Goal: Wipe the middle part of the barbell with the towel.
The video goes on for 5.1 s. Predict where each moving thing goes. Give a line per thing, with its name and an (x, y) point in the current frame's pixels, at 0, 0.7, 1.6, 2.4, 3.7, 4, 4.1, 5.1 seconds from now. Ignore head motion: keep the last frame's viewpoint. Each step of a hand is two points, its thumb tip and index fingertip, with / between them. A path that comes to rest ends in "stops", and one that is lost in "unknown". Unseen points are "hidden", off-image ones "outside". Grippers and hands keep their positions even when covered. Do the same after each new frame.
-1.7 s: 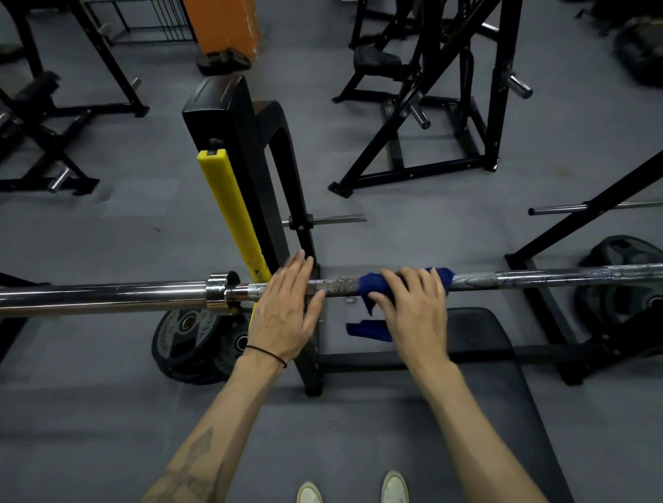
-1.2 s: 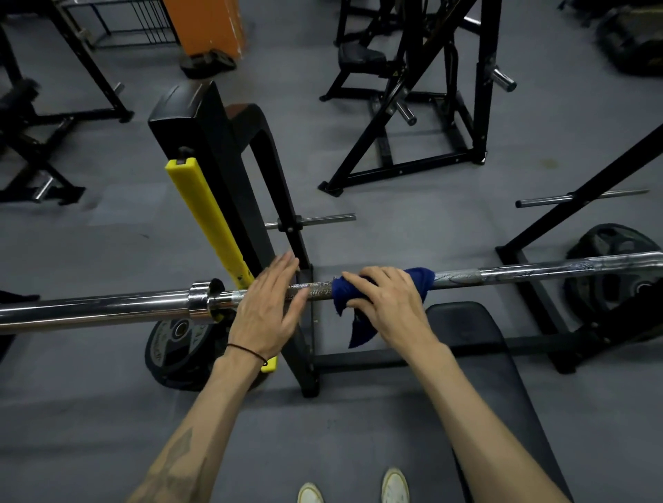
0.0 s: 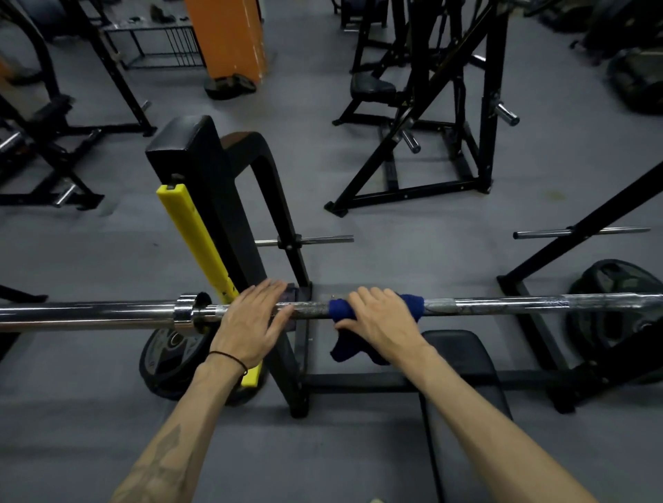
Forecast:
blue towel: (371, 319) (379, 318) (417, 316) (363, 317) (371, 322) (409, 327) (389, 327) (367, 326)
left hand: (291, 304)/(283, 284) (296, 302)/(287, 287) (293, 304)/(287, 294) (295, 306)/(289, 293) (294, 306)/(288, 290) (294, 304)/(287, 292) (293, 304)/(287, 292) (286, 313)/(280, 301)
right hand: (337, 323)/(355, 308) (380, 327)/(384, 290) (367, 320)/(378, 297) (327, 325)/(361, 296) (327, 329)/(347, 292) (333, 300)/(373, 285) (302, 320)/(333, 287) (387, 340)/(392, 294)

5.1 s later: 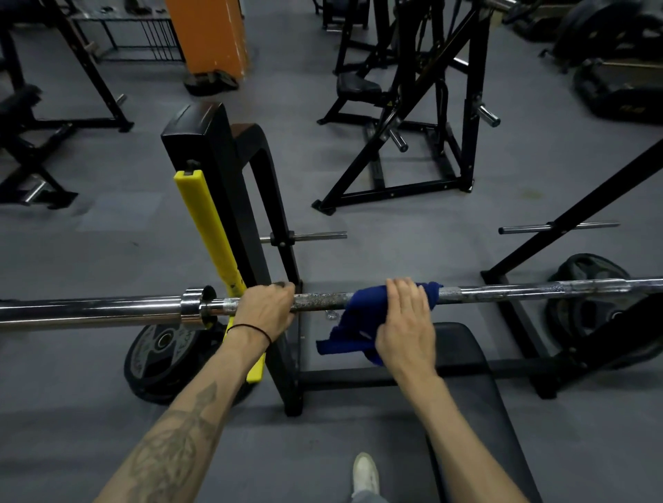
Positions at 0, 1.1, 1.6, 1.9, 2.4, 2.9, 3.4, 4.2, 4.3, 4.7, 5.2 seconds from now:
blue towel: (373, 316) (388, 313) (395, 309) (355, 312) (334, 307) (336, 307) (341, 309) (388, 307) (366, 309) (385, 312) (390, 311)
left hand: (291, 305)/(285, 293) (285, 325)/(284, 305) (293, 303)/(288, 296) (296, 304)/(288, 295) (297, 305)/(286, 294) (295, 309)/(284, 304) (299, 304)/(293, 298) (291, 320)/(299, 287) (291, 321)/(299, 287) (292, 319)/(297, 288) (295, 319)/(296, 298)
right hand: (393, 329)/(396, 284) (331, 324)/(339, 271) (356, 330)/(368, 278) (341, 334)/(350, 280) (333, 315)/(341, 285) (318, 307)/(329, 288) (356, 302)/(361, 280) (309, 310)/(323, 279) (337, 316)/(341, 281) (302, 307)/(323, 279) (314, 314)/(333, 280)

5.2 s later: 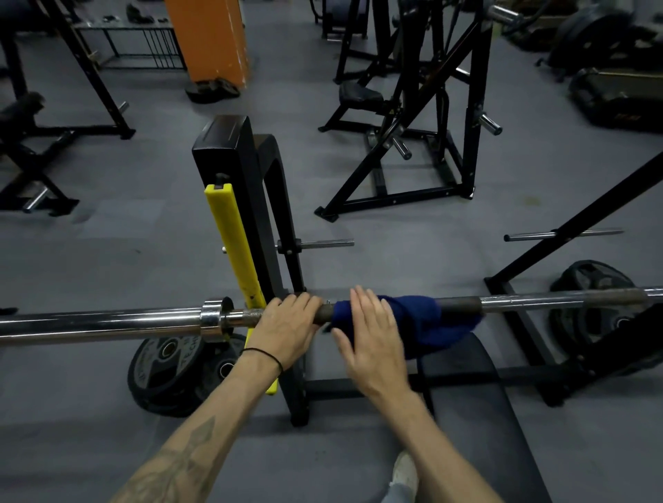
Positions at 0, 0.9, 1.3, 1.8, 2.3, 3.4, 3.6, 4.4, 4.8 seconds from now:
blue towel: (412, 322) (432, 320) (436, 317) (428, 314) (413, 326) (407, 317) (412, 321) (419, 313) (416, 316)
left hand: (313, 329)/(314, 308) (320, 326)/(319, 303) (338, 322)/(324, 299) (348, 318)/(327, 280) (343, 316)/(328, 271) (351, 321)/(318, 305) (348, 321)/(312, 307) (353, 321)/(337, 290) (346, 325)/(347, 289)
right hand: (336, 325)/(352, 290) (344, 300)/(368, 290) (375, 301)/(405, 288) (353, 304)/(382, 287) (335, 310)/(358, 285) (420, 303)/(436, 285) (337, 316)/(359, 289) (420, 295)/(440, 284) (426, 301)/(443, 281)

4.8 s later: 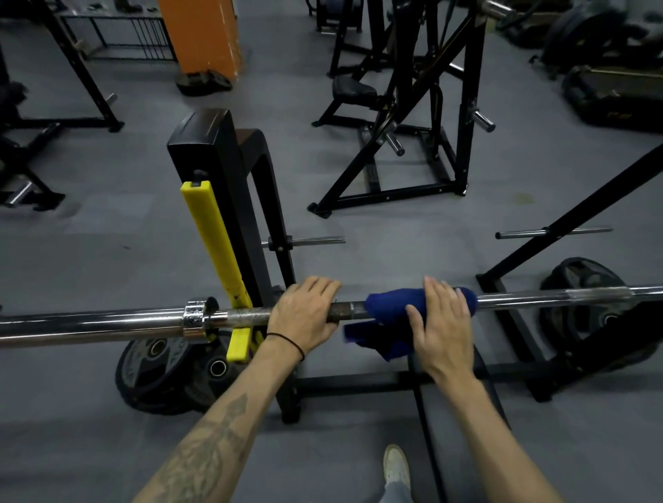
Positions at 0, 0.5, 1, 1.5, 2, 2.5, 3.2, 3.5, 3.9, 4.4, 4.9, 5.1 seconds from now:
blue towel: (402, 315) (375, 321) (394, 322) (401, 313) (424, 310) (436, 312) (402, 307) (490, 306) (428, 313) (447, 313) (478, 309) (428, 295)
steel barbell: (479, 302) (465, 300) (473, 300) (471, 300) (474, 299) (466, 299) (466, 300) (475, 298) (484, 301) (486, 301) (487, 299) (467, 301)
left hand: (332, 324)/(333, 289) (321, 321)/(326, 299) (319, 325)/(322, 301) (319, 324)/(321, 301) (340, 319)/(329, 277) (349, 301)/(329, 271) (346, 294)/(318, 306) (336, 278)/(313, 302) (356, 293)/(342, 293) (357, 290)/(337, 283) stops
right hand: (411, 300)/(429, 280) (380, 329)/(396, 288) (412, 294)/(421, 299) (416, 286)/(419, 303) (426, 289)/(431, 298) (425, 291)/(431, 291) (364, 300)/(370, 296) (471, 286)/(472, 299) (444, 297)/(448, 290) (459, 291)/(462, 286) (447, 291)/(455, 287) (377, 321)/(382, 287)

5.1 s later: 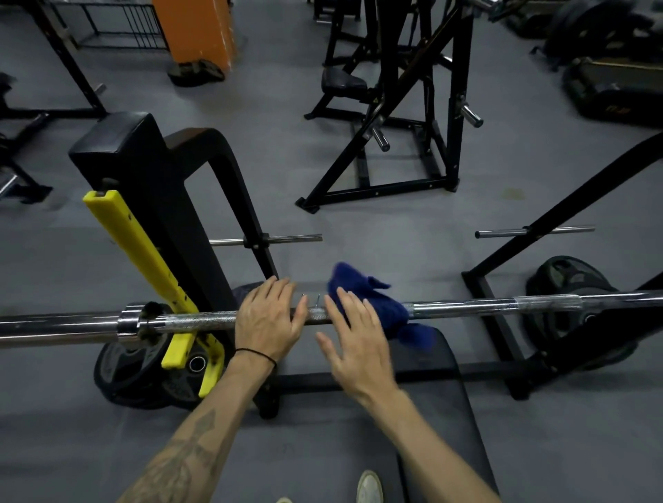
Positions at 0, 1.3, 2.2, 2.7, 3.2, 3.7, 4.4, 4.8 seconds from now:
blue towel: (373, 304) (394, 329) (368, 314) (384, 310) (362, 309) (377, 310) (326, 325) (400, 310)
left hand: (301, 296)/(287, 289) (303, 298)/(292, 305) (305, 286)/(293, 299) (308, 291)/(294, 286) (307, 292)/(295, 289) (303, 290)/(295, 286) (304, 286)/(289, 304) (310, 280)/(298, 300)
right hand: (318, 329)/(329, 294) (415, 307)/(426, 299) (327, 313)/(333, 291) (349, 314)/(360, 285) (315, 314)/(320, 294) (338, 308)/(343, 291) (330, 308)/(333, 298) (368, 310)/(370, 296)

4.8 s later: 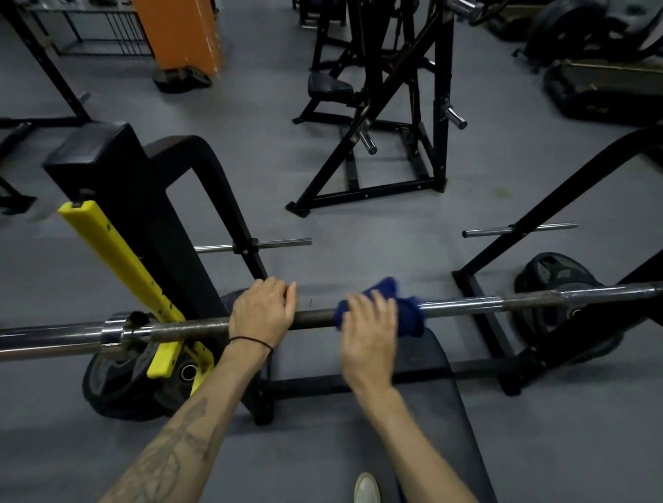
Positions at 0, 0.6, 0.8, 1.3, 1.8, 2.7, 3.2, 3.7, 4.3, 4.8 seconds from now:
blue towel: (385, 311) (356, 313) (391, 326) (386, 328) (409, 318) (427, 314) (453, 313) (442, 318) (407, 309) (390, 312)
steel barbell: (408, 311) (412, 309) (411, 309) (408, 311) (392, 309) (407, 311) (397, 310) (403, 308) stops
left hand: (295, 284)/(283, 305) (291, 293)/(283, 290) (292, 293)/(284, 291) (297, 293)/(286, 272) (303, 299)/(291, 271) (350, 292)/(337, 305) (345, 279)/(331, 306) (351, 288)/(335, 280) (346, 287)/(331, 279) (346, 288)/(332, 281)
right hand: (353, 312)/(356, 298) (335, 312)/(334, 299) (411, 304)/(413, 297) (408, 306)/(412, 293) (420, 299)/(427, 289) (439, 306)/(450, 288) (456, 298)/(461, 287) (416, 301)/(428, 289) (358, 327)/(368, 292) (375, 327)/(380, 292)

